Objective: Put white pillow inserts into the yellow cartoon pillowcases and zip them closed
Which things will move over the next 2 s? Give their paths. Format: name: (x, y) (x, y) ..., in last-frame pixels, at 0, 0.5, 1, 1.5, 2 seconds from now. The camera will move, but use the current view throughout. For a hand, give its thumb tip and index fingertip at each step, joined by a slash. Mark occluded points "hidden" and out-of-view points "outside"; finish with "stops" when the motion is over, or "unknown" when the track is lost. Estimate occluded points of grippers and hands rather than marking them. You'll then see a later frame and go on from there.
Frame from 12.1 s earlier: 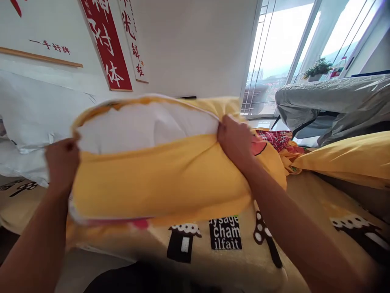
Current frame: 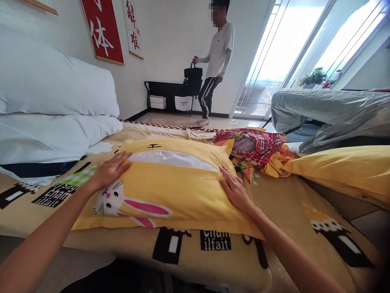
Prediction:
yellow rabbit pillowcase with white insert: (171, 186) (171, 180) (174, 197) (176, 197) (178, 204)
left hand: (128, 164)/(127, 155) (102, 160)/(94, 172) (101, 174)/(101, 171) (154, 167)/(153, 161) (142, 165)/(142, 167)
right hand: (222, 180)/(221, 169) (246, 172)/(240, 176) (250, 187)/(249, 188) (209, 174)/(206, 169) (225, 180)/(224, 181)

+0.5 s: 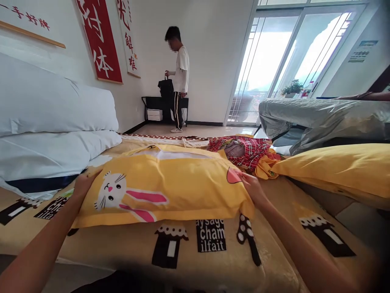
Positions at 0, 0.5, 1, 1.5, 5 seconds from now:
yellow rabbit pillowcase with white insert: (168, 186) (171, 201) (173, 202) (175, 207) (180, 206)
left hand: (104, 170)/(96, 182) (104, 183)/(103, 181) (151, 175)/(151, 169) (141, 173)/(140, 175) (150, 171)/(155, 169)
right hand: (234, 175)/(231, 179) (240, 189)/(239, 190) (202, 178)/(200, 174) (216, 182)/(215, 183) (212, 175)/(209, 175)

